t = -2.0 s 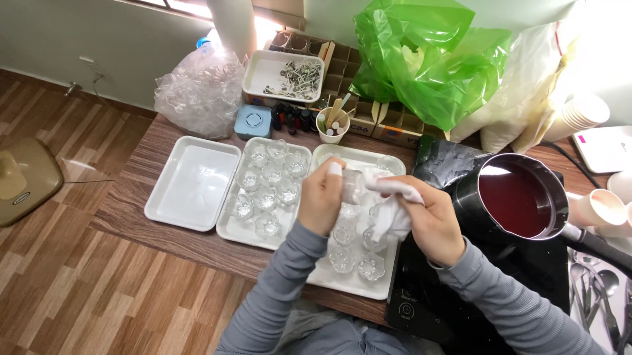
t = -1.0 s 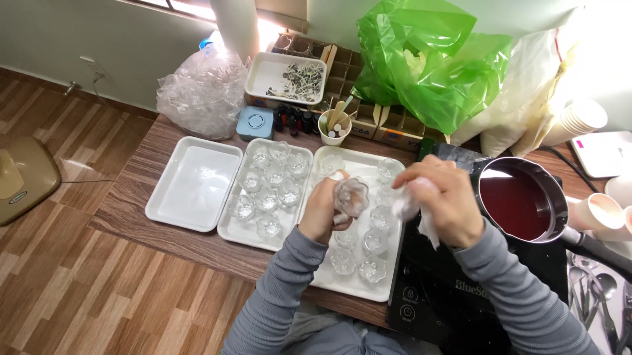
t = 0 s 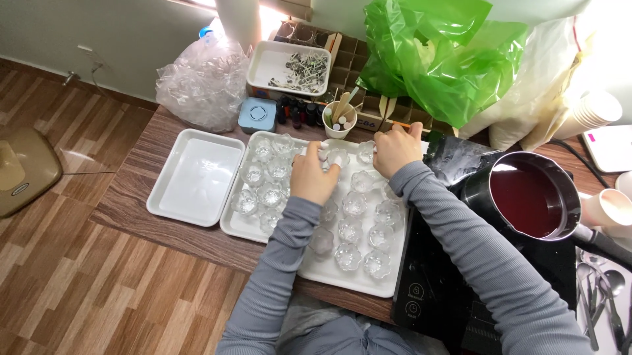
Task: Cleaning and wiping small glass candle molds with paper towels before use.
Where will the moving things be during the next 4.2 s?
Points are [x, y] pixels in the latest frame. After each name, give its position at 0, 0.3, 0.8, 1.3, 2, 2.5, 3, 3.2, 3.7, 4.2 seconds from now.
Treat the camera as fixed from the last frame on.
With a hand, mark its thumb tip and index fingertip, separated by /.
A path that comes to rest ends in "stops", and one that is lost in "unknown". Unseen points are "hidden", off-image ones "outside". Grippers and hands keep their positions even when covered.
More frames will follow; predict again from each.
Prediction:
white paper towel: [388, 149] [382, 150] [375, 151] [390, 139] [366, 201] [369, 219] [386, 199] [379, 204] [372, 205] [377, 209]
small fluted glass candle mold: [338, 158] [340, 159] [342, 159] [343, 154] [352, 203] [355, 208] [360, 202] [360, 205] stops
left hand: [334, 164]/[323, 148] [348, 172]/[328, 146] [345, 173]/[329, 149] [353, 166]/[338, 146] [373, 212]/[357, 194] [374, 213]/[352, 200] [376, 211]/[353, 193] [369, 213]/[356, 194] [371, 207]/[356, 190] [375, 214]/[362, 193]
right hand: [379, 149]/[380, 150] [379, 153]/[380, 156] [374, 152]/[373, 152] [404, 110]/[388, 122] [370, 204]/[362, 191] [384, 224]/[362, 206] [392, 185]/[387, 180] [390, 195]/[386, 187] [368, 216]/[363, 207] [379, 211]/[373, 202]

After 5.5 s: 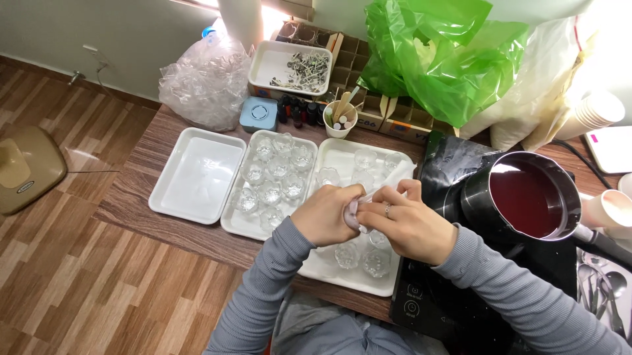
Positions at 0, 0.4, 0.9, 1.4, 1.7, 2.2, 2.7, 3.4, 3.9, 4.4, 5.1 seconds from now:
white paper towel: [380, 192] [368, 213] [395, 188] [416, 199] [385, 206] [367, 215] [378, 208] [377, 198] [363, 188] [355, 186] [390, 151]
small fluted glass candle mold: [353, 212] [351, 211] [356, 219] [354, 219] [348, 215] [347, 211] [345, 205] [343, 197] [343, 202] [352, 211] [336, 149]
left hand: [361, 233]/[360, 205] [357, 216]/[357, 197] [363, 236]/[363, 216] [365, 239]/[367, 215] [366, 236]/[368, 203] [359, 233]/[352, 201] [356, 220]/[348, 189] [355, 218]/[345, 184] [359, 217]/[356, 178] [359, 236]/[363, 207] [354, 161]/[331, 136]
right hand: [387, 226]/[361, 222] [389, 218]/[368, 210] [385, 235]/[360, 224] [426, 187]/[406, 179] [388, 215]/[389, 171] [382, 233]/[359, 215] [404, 214]/[372, 205] [409, 204]/[378, 198] [358, 206]/[350, 165] [353, 204]/[353, 191] [390, 154]/[389, 129]

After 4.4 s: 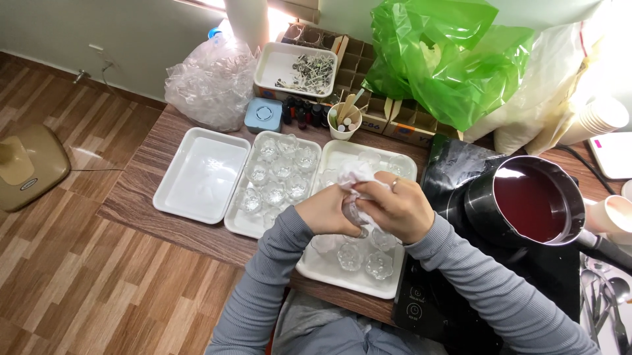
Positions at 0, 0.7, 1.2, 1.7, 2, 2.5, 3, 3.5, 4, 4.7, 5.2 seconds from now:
white paper towel: [359, 185] [395, 151] [388, 154] [389, 163] [373, 174] [383, 206] [386, 206] [383, 202] [427, 192] [534, 187] [543, 172]
small fluted glass candle mold: [355, 210] [340, 148] [345, 154] stops
left hand: [362, 235]/[366, 206] [358, 161]/[336, 135] [348, 169]/[342, 142] [353, 161]/[344, 142] [355, 183]/[353, 170] [334, 202]/[343, 161] [358, 230]/[364, 198] [351, 199]/[356, 187] [386, 182]/[391, 169] [529, 119]/[531, 122] [557, 116]/[552, 132]
right hand: [357, 203]/[357, 190] [394, 154]/[394, 128] [396, 159]/[392, 134] [403, 178]/[396, 138] [384, 190]/[391, 138] [401, 179]/[385, 166] [404, 182]/[394, 140] [403, 147]/[401, 138] [481, 127]/[483, 123] [596, 215]/[584, 204] [608, 207]/[597, 155]

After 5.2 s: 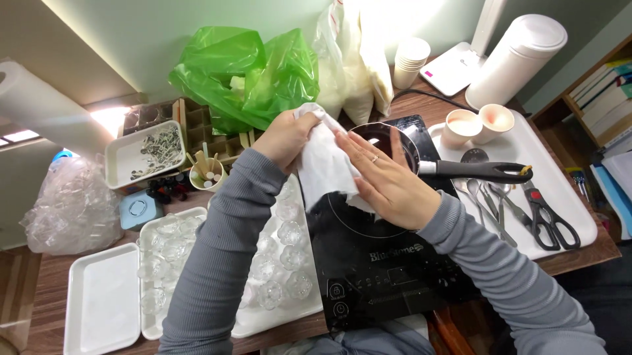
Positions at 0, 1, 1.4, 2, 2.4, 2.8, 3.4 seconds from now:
white paper towel: [326, 163] [337, 161] [347, 142] [313, 167] [310, 203] [251, 228] [234, 225]
left hand: [320, 111]/[330, 121] [328, 115]/[334, 129] [322, 85]/[334, 100] [274, 129]/[290, 122] [291, 265]/[294, 231] [251, 257]/[211, 214] [213, 235]/[207, 219]
right hand: [353, 179]/[340, 136] [365, 153]/[348, 139] [398, 135]/[375, 154] [374, 175]/[348, 139] [326, 221]/[309, 175] [253, 256]/[239, 230] [255, 191]/[241, 207]

